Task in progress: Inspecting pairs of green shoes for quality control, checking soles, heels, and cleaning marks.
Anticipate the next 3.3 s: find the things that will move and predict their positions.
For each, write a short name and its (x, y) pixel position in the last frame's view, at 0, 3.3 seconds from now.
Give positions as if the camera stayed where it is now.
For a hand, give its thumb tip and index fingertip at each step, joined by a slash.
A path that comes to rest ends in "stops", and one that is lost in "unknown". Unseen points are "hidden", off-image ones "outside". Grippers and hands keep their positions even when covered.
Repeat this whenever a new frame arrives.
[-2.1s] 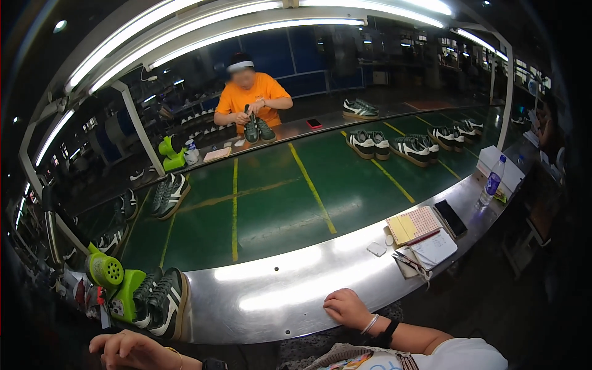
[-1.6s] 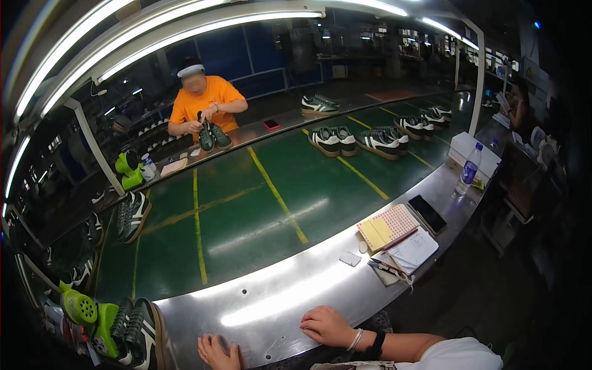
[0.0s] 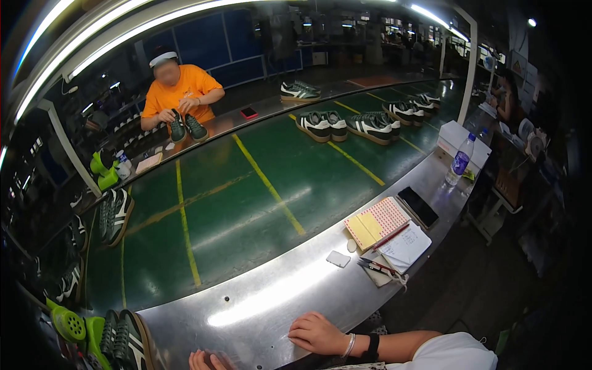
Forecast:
left hand: (214, 356)/(204, 353) (179, 368)/(172, 366)

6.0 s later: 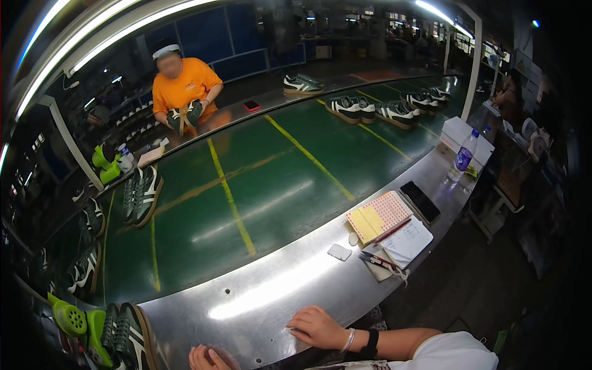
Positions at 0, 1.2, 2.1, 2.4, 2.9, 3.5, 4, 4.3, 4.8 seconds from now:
left hand: (211, 350)/(204, 349) (203, 353)/(196, 351) (195, 353)/(190, 352) (194, 353)/(188, 351) (194, 356)/(187, 354) (173, 327)/(161, 313) (103, 264)/(95, 258) (87, 274)/(80, 269) (94, 292)/(86, 287)
right hand: (293, 333)/(289, 326) (288, 337)/(284, 329) (283, 339)/(279, 331) unknown

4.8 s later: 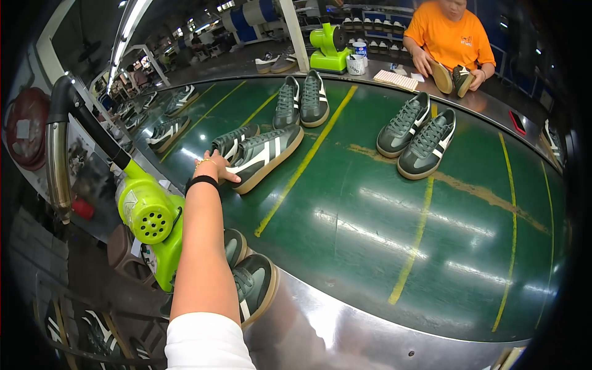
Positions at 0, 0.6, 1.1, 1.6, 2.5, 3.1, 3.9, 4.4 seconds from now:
green sneaker with white stripes (right-foot shoe): (265, 156) (287, 161) (400, 360) outside outside outside outside outside
green sneaker with white stripes (left-foot shoe): (233, 142) (245, 164) (352, 334) outside outside stops
left hand: (239, 183)/(228, 165) (277, 184)/(262, 171) outside/(369, 338) outside/(340, 359) outside outside outside outside

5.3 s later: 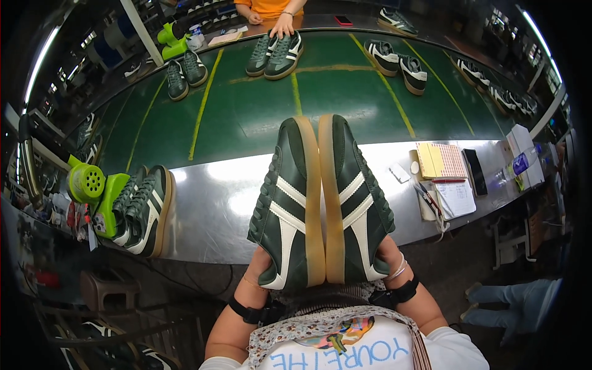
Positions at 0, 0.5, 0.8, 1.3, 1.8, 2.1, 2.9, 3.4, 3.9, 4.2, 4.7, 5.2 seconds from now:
green sneaker with white stripes (right-foot shoe): (355, 201) (359, 183) (363, 176) (359, 177) (341, 185) (342, 196) stops
green sneaker with white stripes (left-foot shoe): (288, 203) (291, 188) (291, 183) (285, 182) (288, 192) (291, 202) stops
left hand: (276, 232)/(291, 222) (294, 254)/(270, 209) (282, 248)/(273, 212) (279, 245)/(275, 213) (295, 244)/(287, 213) (276, 223)/(266, 201) (266, 211)/(271, 203) stops
right hand: (364, 240)/(353, 223) (365, 244)/(382, 197) (373, 238)/(380, 209) (376, 238)/(377, 211) (355, 234)/(356, 206) (367, 211)/(371, 189) (377, 189)/(360, 189) (378, 190)/(362, 189) (375, 191)/(361, 189) (375, 194)/(363, 189) (373, 197)/(364, 189) (369, 200)/(364, 187)

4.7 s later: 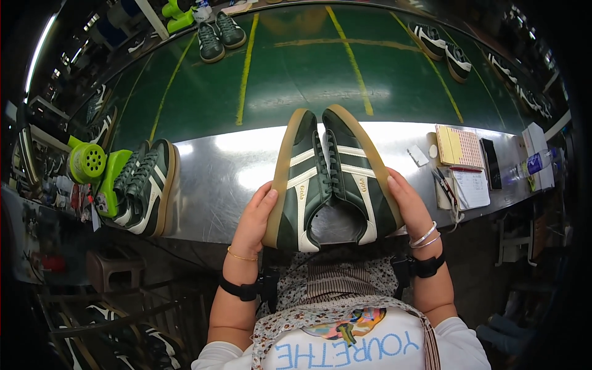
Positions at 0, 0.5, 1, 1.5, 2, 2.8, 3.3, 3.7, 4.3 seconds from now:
green sneaker with white stripes (right-foot shoe): (361, 174) (359, 174) (371, 166) (371, 162) (368, 161) (381, 143) (345, 208) (378, 265) (375, 256)
green sneaker with white stripes (left-foot shoe): (298, 180) (298, 179) (286, 173) (317, 162) (314, 161) (305, 174) stops
small white cleaning eraser pad: (417, 155) (417, 155) (417, 155) (417, 155) (417, 155) (417, 155) (417, 155) (410, 148) (406, 243)
left hand: (273, 190)/(280, 182) (273, 190)/(280, 182) (258, 176)/(283, 168) (297, 169)/(321, 159) (294, 166)/(315, 157) (356, 212)/(321, 143) (339, 268)/(295, 168) (370, 298)/(373, 242) (372, 282)/(370, 232)
right hand: (390, 179)/(380, 169) (385, 182)/(380, 167) (397, 167)/(374, 163) (394, 163)/(367, 156) (393, 161)/(365, 153) (410, 151)/(374, 140) (410, 194)/(403, 191) (409, 156)/(414, 150) (403, 241)/(407, 234)

